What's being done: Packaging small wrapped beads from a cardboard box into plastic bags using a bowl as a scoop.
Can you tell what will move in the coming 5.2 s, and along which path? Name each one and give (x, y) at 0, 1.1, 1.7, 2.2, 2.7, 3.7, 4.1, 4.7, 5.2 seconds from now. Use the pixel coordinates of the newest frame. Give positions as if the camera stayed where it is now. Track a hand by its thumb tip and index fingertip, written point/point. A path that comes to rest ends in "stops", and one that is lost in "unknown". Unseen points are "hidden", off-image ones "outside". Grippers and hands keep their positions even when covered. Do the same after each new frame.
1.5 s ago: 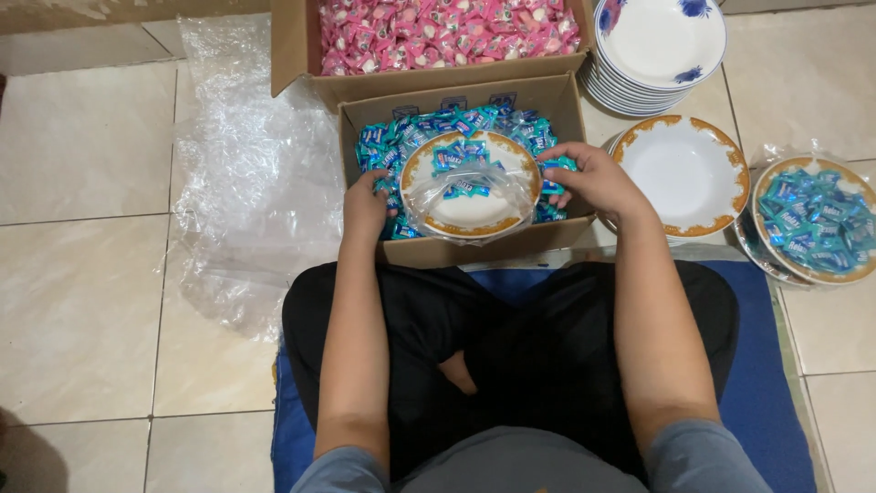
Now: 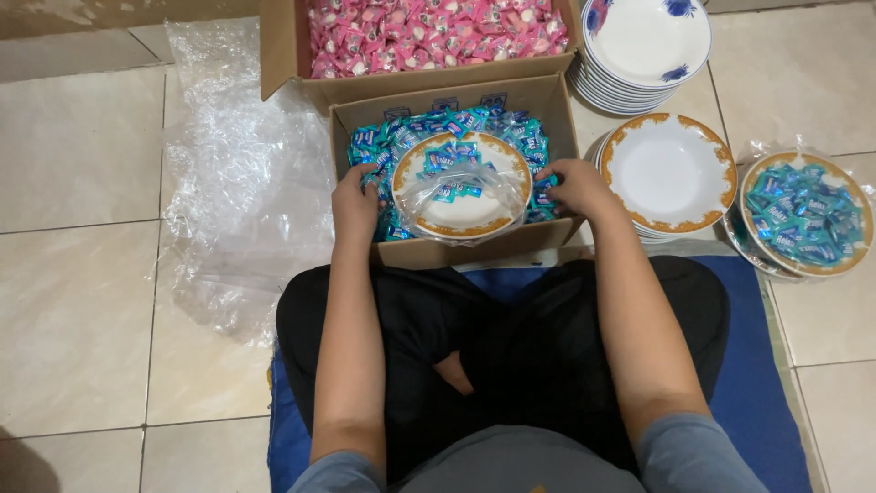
blue wrapped candies: (546, 182) (549, 176) (554, 171) (473, 208) (452, 209) (452, 209) hidden hidden hidden
blue wrapped candies: (372, 179) hidden (374, 184) (374, 183) (370, 181) (366, 173) (461, 203) (451, 195) (451, 195)
blue wrapped candies: hidden hidden hidden hidden hidden (551, 180) (550, 179) (555, 166) (560, 160)
left hand: (368, 187)/(374, 169) (385, 197)/(389, 180) (380, 191)/(382, 178) (371, 194)/(375, 174) (367, 191)/(372, 170) (362, 184)/(365, 161) (453, 213)/(472, 187) (383, 214)/(387, 193) (384, 204)/(384, 186)
right hand: (551, 196)/(539, 180) (554, 188)/(540, 174) (556, 186)/(543, 169) (501, 202)/(479, 170) (520, 232)/(525, 221) (550, 192)/(544, 177) (543, 196)/(548, 184) (540, 181)/(550, 177) (552, 166)/(549, 160)

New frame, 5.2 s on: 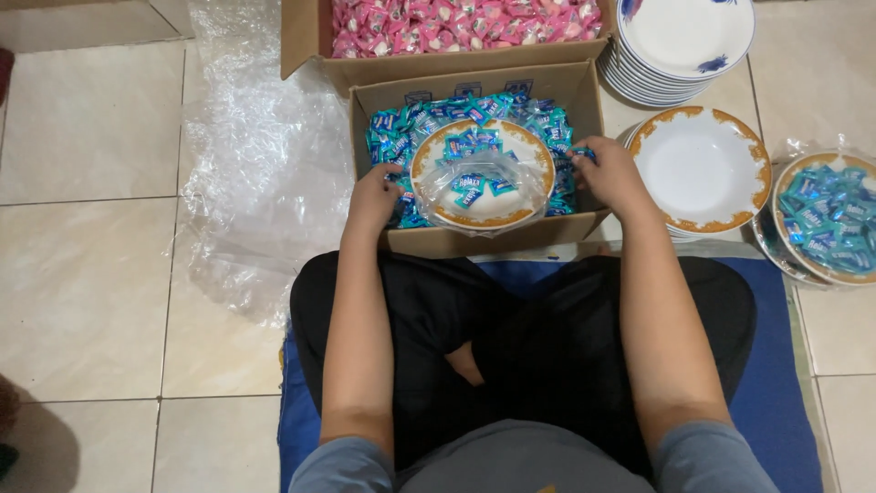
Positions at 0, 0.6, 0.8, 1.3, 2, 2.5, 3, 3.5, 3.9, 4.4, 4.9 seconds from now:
blue wrapped candies: (584, 155) (498, 173) hidden hidden hidden hidden hidden hidden hidden hidden hidden
blue wrapped candies: (394, 178) (387, 180) (386, 181) (384, 182) (439, 162) hidden hidden hidden hidden hidden hidden
blue wrapped candies: hidden hidden hidden hidden (568, 171) (567, 172) (577, 160) (534, 170) (497, 184) hidden hidden
blue wrapped candies: hidden hidden hidden hidden hidden hidden (396, 185) (391, 185) (389, 186) (384, 180) (380, 174)
left hand: (400, 192)/(402, 173) (392, 193)/(394, 176) (391, 192)/(394, 176) (390, 194)/(393, 177) (437, 169)/(441, 151) (391, 182)/(389, 159) (397, 192)/(406, 187) (397, 193)/(402, 188) (399, 195)/(397, 189) (392, 187)/(393, 182) (390, 179)/(392, 175)
right hand: (576, 160)/(572, 155) (491, 192)/(494, 156) (577, 154)/(574, 150) (560, 199)/(553, 180) (561, 187)/(565, 180) (562, 183)/(565, 180) (573, 168)/(572, 162) (523, 186)/(520, 162) (494, 198)/(490, 174) (539, 181)/(540, 173) (560, 192)/(560, 178)

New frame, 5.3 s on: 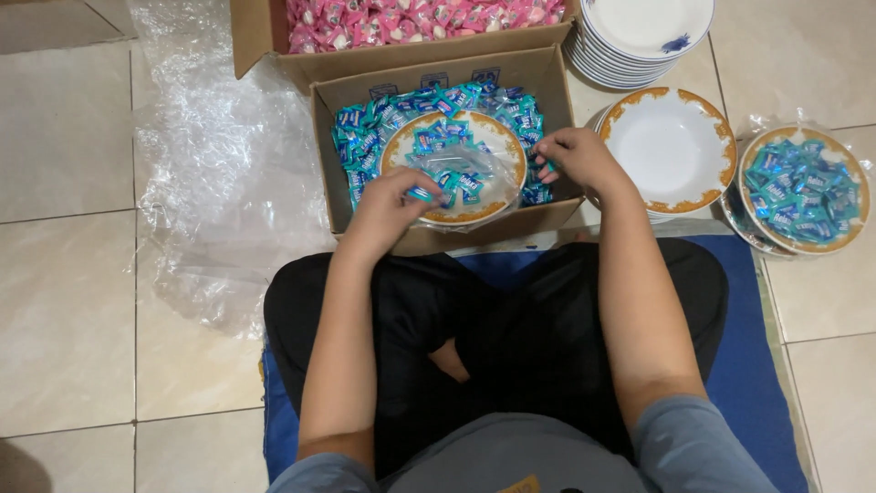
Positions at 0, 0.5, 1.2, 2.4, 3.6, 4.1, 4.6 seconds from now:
blue wrapped candies: (422, 194) (443, 197) (443, 197) hidden hidden hidden hidden
blue wrapped candies: hidden hidden (372, 186) (360, 175) (430, 188) hidden hidden
left hand: (435, 207)/(440, 193) (404, 185)/(427, 168) (374, 193)/(377, 185) (356, 182)/(367, 165) (437, 191)/(450, 175) (373, 196)/(384, 202) (371, 189)/(373, 180)
right hand: (543, 145)/(539, 151) (547, 142)/(540, 144) (552, 140)/(544, 133) (536, 180)/(534, 183) (545, 168)/(534, 162) (546, 166)/(536, 159) (549, 148)/(535, 137)

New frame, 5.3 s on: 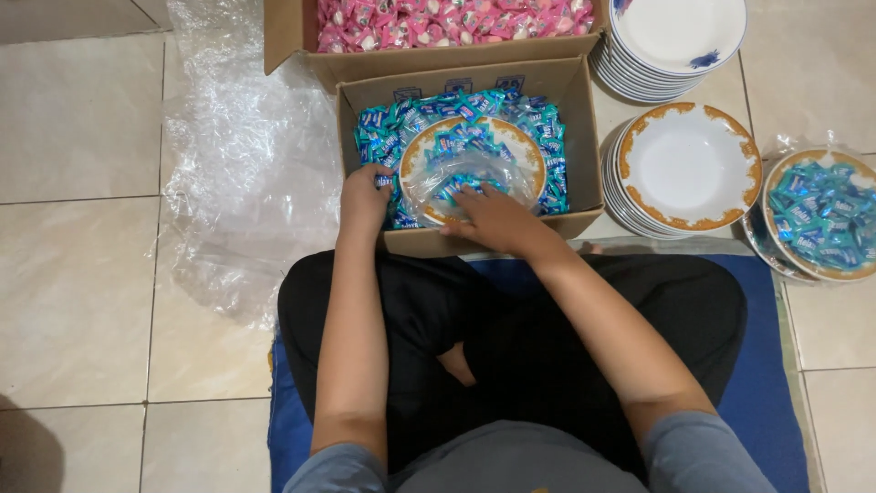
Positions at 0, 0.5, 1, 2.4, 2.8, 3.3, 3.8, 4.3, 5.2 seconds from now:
blue wrapped candies: hidden hidden hidden (565, 167) (563, 169) (562, 164) (525, 172) hidden hidden
left hand: (388, 189)/(391, 177) (384, 182)/(385, 167) (384, 183)/(385, 169) (409, 151)/(415, 131) (391, 203)/(393, 191) (386, 190)/(384, 186) (388, 187)/(383, 184) stops
right hand: (440, 231)/(457, 199) (564, 137)/(562, 139) (550, 194)/(550, 191) (563, 179)/(558, 163) (561, 180)/(558, 168) (565, 177)/(562, 162) (534, 181)/(526, 162) (552, 197)/(552, 186) (557, 209)/(556, 210)

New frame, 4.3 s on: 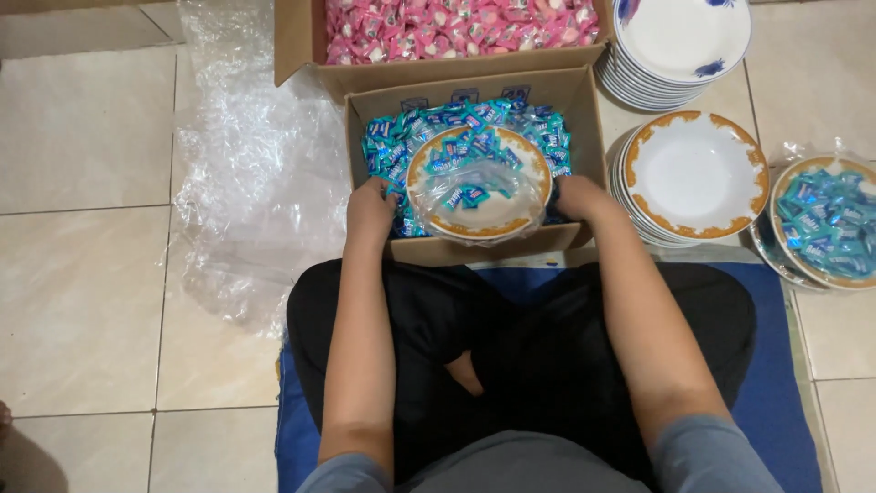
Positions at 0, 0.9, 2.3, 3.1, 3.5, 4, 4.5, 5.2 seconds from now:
blue wrapped candies: hidden hidden (572, 197) (579, 188) (548, 177) hidden hidden hidden
blue wrapped candies: hidden hidden hidden (401, 199) (384, 188) stops
left hand: (393, 198)/(391, 194) (390, 195)/(388, 189) (415, 234)/(411, 226) (406, 210)/(406, 199) (388, 194)/(390, 184) stops
right hand: (557, 207)/(556, 196) (561, 219)/(561, 220) (574, 208)/(570, 202) (580, 200)/(574, 193) (548, 190)/(540, 173) (567, 171)/(558, 170) (555, 209)/(554, 209) (566, 218)/(563, 208)

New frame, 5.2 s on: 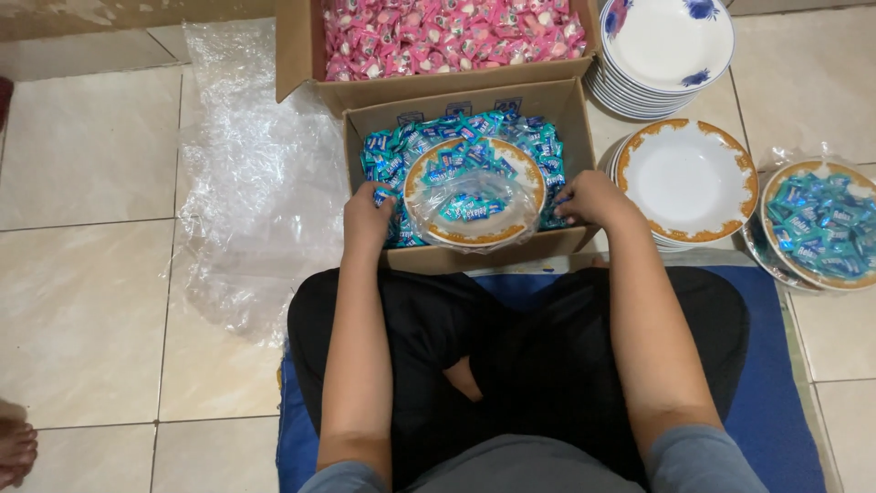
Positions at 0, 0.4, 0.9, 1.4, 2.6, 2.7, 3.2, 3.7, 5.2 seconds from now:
blue wrapped candies: (383, 194) (466, 215) stops
blue wrapped candies: (563, 200) (564, 197) (568, 189) (567, 183) hidden hidden hidden hidden hidden
blue wrapped candies: hidden hidden hidden (400, 204) (383, 188) (379, 188) (377, 188) (447, 207) hidden
blue wrapped candies: hidden hidden hidden hidden hidden hidden hidden (566, 184) (572, 152)
left hand: (390, 201)/(389, 191) (476, 225)/(482, 212) (384, 182)/(399, 166) (385, 205)/(401, 194) (379, 189)/(385, 175) (379, 191)/(385, 177) (378, 191)/(385, 177) (449, 207)/(462, 190) (389, 209)/(391, 198)
right hand: (562, 218)/(559, 208) (566, 208)/(564, 202) (568, 200)/(566, 194) (565, 195)/(563, 186) (554, 155)/(544, 159) (566, 177)/(553, 175) (545, 208)/(543, 205) (561, 190)/(557, 189) (572, 160)/(561, 138)

